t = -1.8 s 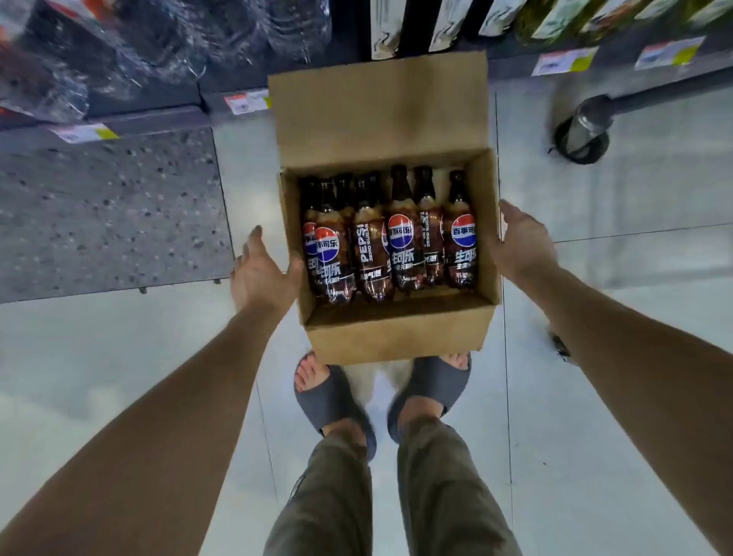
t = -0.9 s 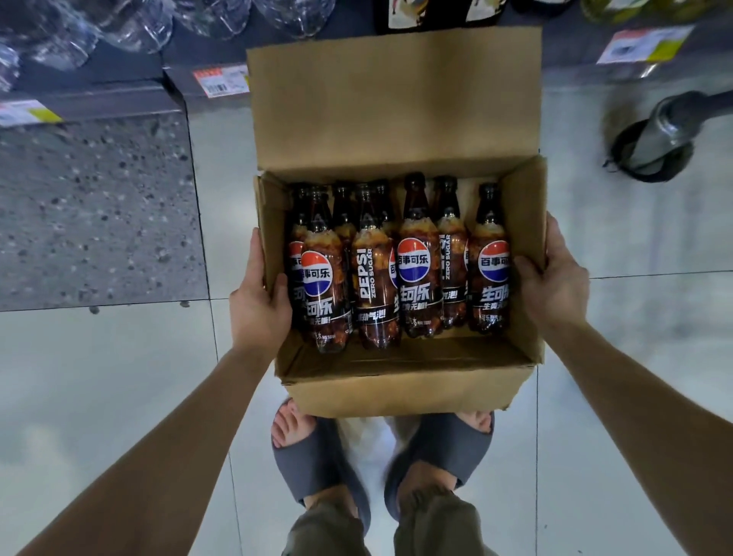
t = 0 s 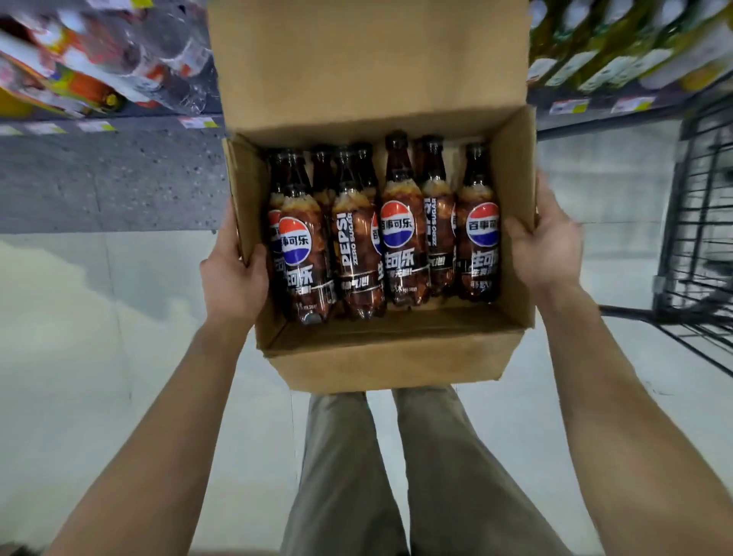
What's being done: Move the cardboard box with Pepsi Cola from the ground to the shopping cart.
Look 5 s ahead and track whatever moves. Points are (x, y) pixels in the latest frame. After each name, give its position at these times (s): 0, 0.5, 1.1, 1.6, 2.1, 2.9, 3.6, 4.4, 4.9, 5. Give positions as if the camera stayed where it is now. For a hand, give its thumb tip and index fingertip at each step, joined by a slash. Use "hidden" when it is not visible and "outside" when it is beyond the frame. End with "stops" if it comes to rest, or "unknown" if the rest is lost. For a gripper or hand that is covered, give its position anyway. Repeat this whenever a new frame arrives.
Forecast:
open cardboard box: (384, 224) (364, 347) outside outside outside hidden hidden outside outside outside
left hand: (256, 249)/(233, 195) (155, 382)/(84, 310) outside outside unknown
right hand: (514, 216)/(537, 165) (573, 328)/(627, 238) outside outside unknown

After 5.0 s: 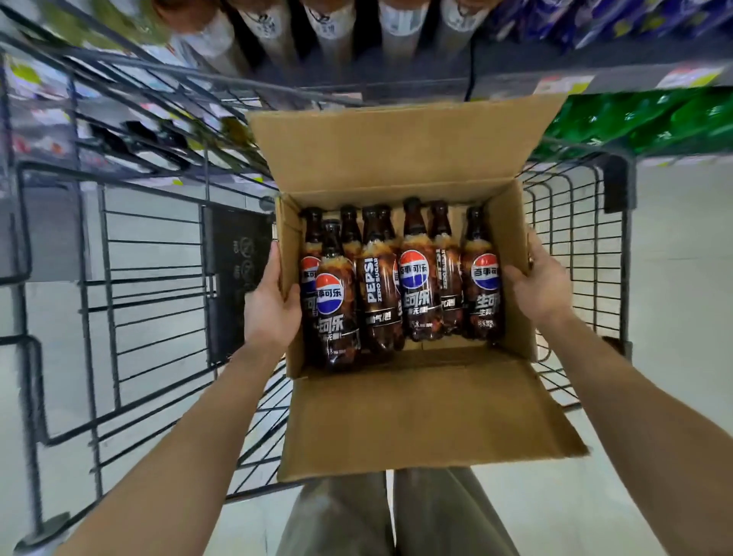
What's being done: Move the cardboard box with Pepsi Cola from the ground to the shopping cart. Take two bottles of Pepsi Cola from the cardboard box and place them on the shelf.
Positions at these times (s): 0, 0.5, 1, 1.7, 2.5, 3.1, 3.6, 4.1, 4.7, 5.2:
Pepsi bottle with black cap: (379, 287) (379, 287) (379, 287) (386, 274) (378, 263) hidden hidden hidden hidden hidden
Pepsi bottle with black cap: (418, 273) (418, 273) (418, 273) (419, 268) (449, 239) (675, 1) hidden hidden hidden hidden
left hand: (292, 283)/(269, 239) (310, 279)/(290, 245) (362, 258)/(335, 237) (410, 279)/(371, 255) (405, 279)/(367, 214) unknown
right hand: (509, 266)/(525, 222) (494, 265)/(509, 229) (439, 249)/(455, 222) (401, 268)/(424, 237) (435, 273)/(455, 207) unknown

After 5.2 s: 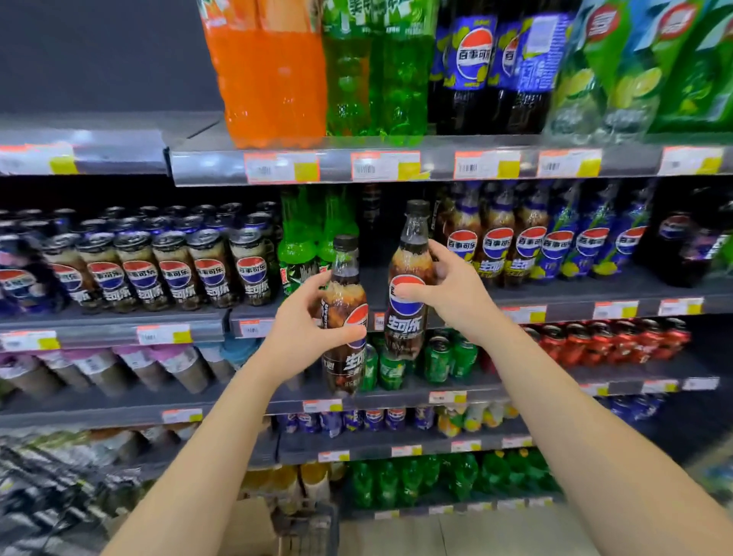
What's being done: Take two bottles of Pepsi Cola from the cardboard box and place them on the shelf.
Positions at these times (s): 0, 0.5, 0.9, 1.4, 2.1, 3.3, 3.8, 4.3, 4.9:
Pepsi bottle with black cap: (345, 321) (348, 311) (354, 310) (360, 311) (371, 298) (368, 289) (367, 285) (368, 274) (389, 248)
Pepsi bottle with black cap: (409, 284) (391, 244) (383, 242) (384, 242) (381, 225) (375, 210) stops
left hand: (361, 329)/(330, 270) (363, 319)/(330, 268) (368, 316)/(335, 266) (373, 313)/(338, 264) (381, 304)/(352, 259) (377, 307)/(359, 260) (376, 306)/(361, 260) (381, 294)/(366, 250) (367, 270)/(360, 238)
right hand: (391, 290)/(414, 243) (381, 247)/(398, 213) (371, 249)/(396, 207) (371, 263)/(396, 218) (370, 247)/(392, 208) (365, 228)/(383, 198) (366, 228)/(385, 200) (383, 260)/(374, 262) (376, 269)/(396, 240)

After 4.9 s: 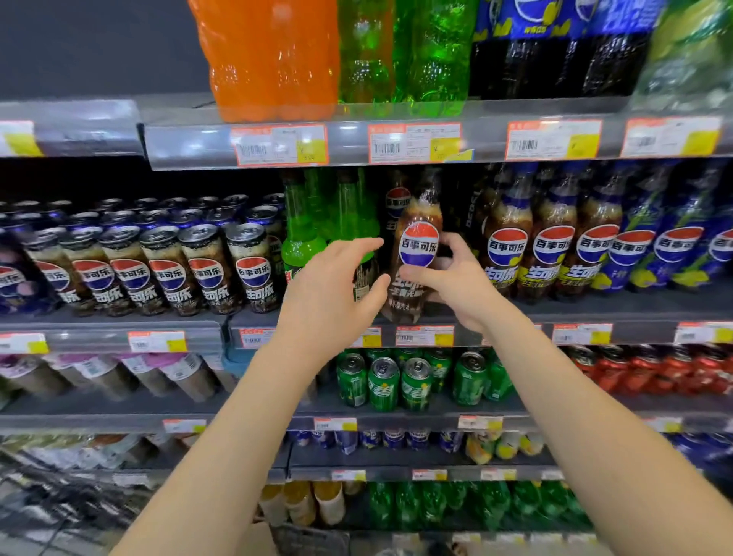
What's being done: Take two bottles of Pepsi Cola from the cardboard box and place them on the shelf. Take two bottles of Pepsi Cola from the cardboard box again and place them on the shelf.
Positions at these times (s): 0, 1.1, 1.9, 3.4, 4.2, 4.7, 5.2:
Pepsi bottle with black cap: (416, 250) (403, 222) (400, 216) stops
left hand: (386, 278)/(378, 237) (370, 282)/(362, 249) (369, 287)/(358, 251) outside/(321, 499) outside outside outside
right hand: (399, 274)/(424, 239) (388, 245)/(415, 210) (386, 242)/(414, 208) (418, 554)/(411, 493) outside outside outside

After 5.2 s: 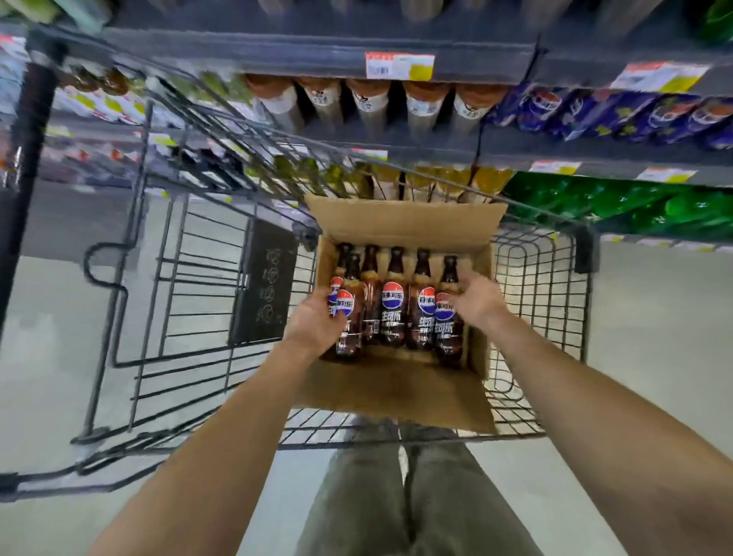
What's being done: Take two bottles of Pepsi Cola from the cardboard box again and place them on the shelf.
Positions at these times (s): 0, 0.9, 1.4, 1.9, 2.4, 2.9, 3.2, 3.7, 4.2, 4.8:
Pepsi bottle with black cap: (348, 307) (349, 307) (361, 307) (385, 261) (456, 130) hidden hidden hidden hidden hidden
Pepsi bottle with black cap: (448, 312) (446, 307) (450, 303) (452, 285) (698, 199) hidden hidden hidden hidden hidden
left hand: (341, 313)/(332, 296) (365, 310)/(335, 295) (375, 320)/(356, 294) (403, 292)/(378, 246) (501, 211)/(443, 80) unknown
right hand: (443, 294)/(458, 287) (429, 310)/(457, 301) (433, 311)/(458, 292) (430, 305)/(463, 264) (588, 230)/outside unknown

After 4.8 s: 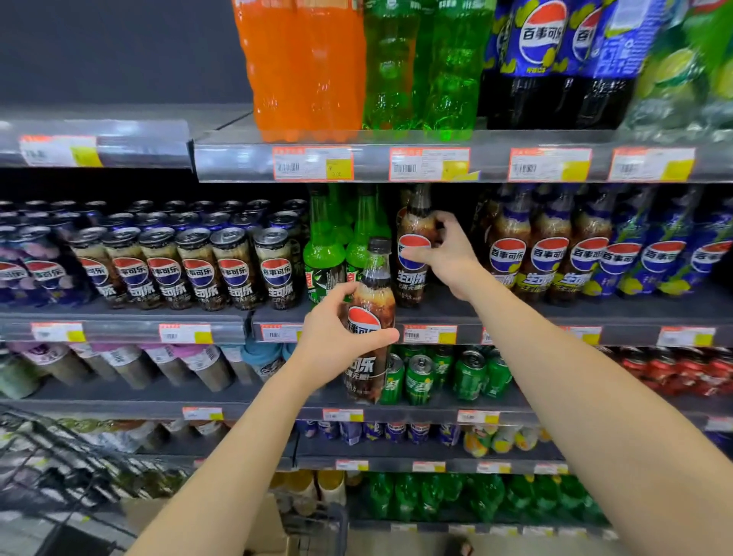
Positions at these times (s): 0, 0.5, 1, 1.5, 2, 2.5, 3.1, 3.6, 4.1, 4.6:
Pepsi bottle with black cap: (370, 323) (372, 312) (382, 309) (416, 293) (449, 261) (450, 248) (444, 236) (440, 223) (437, 211) (434, 202)
left hand: (395, 334)/(362, 284) (397, 322)/(365, 273) (407, 322)/(374, 274) (453, 300)/(408, 256) (454, 289)/(416, 247) (429, 304)/(404, 264) (435, 300)/(419, 260) stops
right hand: (402, 257)/(426, 219) (402, 249)/(427, 210) (402, 249)/(432, 209) (421, 349)/(436, 269) (432, 292)/(468, 242) (436, 269)/(470, 238) (428, 265)/(464, 238) (425, 251)/(453, 230) (429, 238)/(451, 223) (427, 228)/(444, 215)

